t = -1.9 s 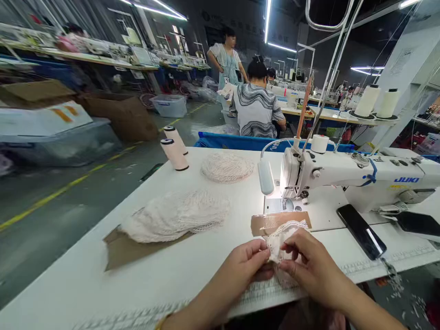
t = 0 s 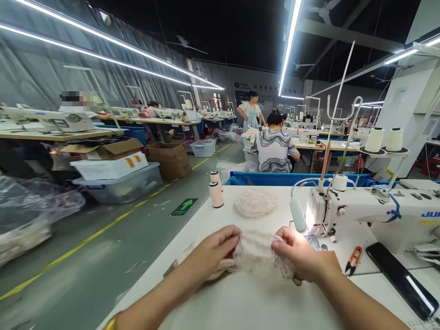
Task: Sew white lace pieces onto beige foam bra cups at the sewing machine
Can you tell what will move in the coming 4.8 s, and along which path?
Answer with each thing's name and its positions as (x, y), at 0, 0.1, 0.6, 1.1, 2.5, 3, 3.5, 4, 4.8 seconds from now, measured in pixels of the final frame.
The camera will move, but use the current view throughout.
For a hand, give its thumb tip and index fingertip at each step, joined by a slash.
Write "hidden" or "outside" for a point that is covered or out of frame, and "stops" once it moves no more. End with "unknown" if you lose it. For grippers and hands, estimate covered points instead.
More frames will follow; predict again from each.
white lace cup piece: (258, 254) (250, 231) (252, 202) (243, 204) (256, 203) stops
white lace cup piece: hidden hidden hidden hidden (228, 252) (250, 282) (281, 301) (276, 309) (318, 291)
left hand: (246, 234)/(243, 245) (240, 210)/(239, 218) (247, 187)/(243, 187) (244, 189)/(241, 189) (220, 256)/(221, 263) (252, 261)/(251, 267) (246, 258)/(249, 244) (206, 242)/(204, 240) (316, 266)/(311, 259)
right hand: (270, 243)/(279, 246) (265, 220)/(270, 226) (268, 191)/(266, 192) (251, 192)/(245, 188) (243, 254)/(240, 257) (276, 267)/(274, 279) (325, 294)/(316, 288) (294, 284)/(284, 281) (323, 290)/(320, 269)

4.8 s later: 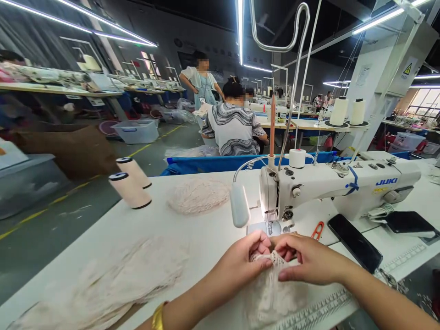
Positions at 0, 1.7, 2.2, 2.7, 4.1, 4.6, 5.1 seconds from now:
white lace cup piece: (273, 289) (271, 280) (274, 279) (278, 275) (274, 259) (273, 235) (271, 239)
left hand: (271, 261)/(267, 254) (264, 239)/(257, 257) (270, 244)/(269, 251) (264, 245)/(273, 252) (262, 283)/(274, 254) (262, 247)/(263, 248) (269, 247)/(267, 257)
right hand: (279, 285)/(277, 262) (272, 249)/(276, 252) (272, 246)/(274, 250) (277, 247)/(273, 250) (277, 276)/(277, 256) (283, 229)/(283, 232) (282, 231)/(280, 237)

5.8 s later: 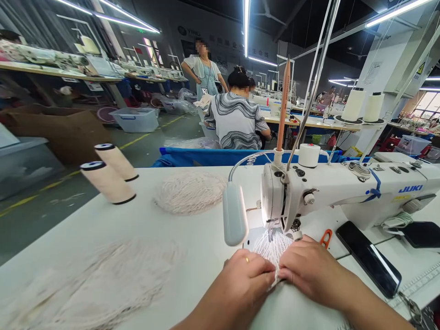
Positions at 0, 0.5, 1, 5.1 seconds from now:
white lace cup piece: (274, 249) (274, 247) (273, 245) (264, 228)
left hand: (274, 276)/(281, 282) (267, 259)/(271, 273) (268, 271)/(272, 284) (261, 246)/(272, 249)
right hand: (276, 274)/(287, 278) (272, 273)/(276, 258) (289, 270)/(280, 280) (291, 253)/(273, 243)

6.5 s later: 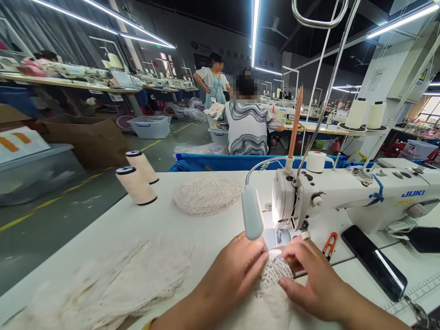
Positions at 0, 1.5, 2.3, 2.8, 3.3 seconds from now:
white lace cup piece: (274, 289) (298, 311) (289, 288) (291, 280) (289, 271)
left hand: (262, 252)/(259, 268) (293, 295)/(279, 312) (272, 256)/(279, 265) (274, 252)/(280, 260) (274, 250)/(282, 255)
right hand: (281, 285)/(279, 273) (295, 300)/(303, 301) (286, 260)/(280, 263) (289, 250)/(287, 256) (286, 255)/(283, 252)

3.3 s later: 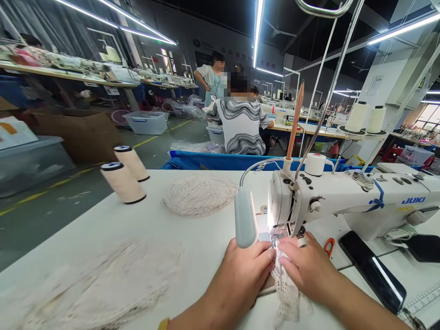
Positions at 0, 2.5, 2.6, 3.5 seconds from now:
white lace cup piece: (285, 280) (276, 248) (276, 246) (259, 252)
right hand: (282, 262)/(278, 258) (283, 262)/(280, 262) (284, 265)/(279, 262) (291, 271)/(287, 278)

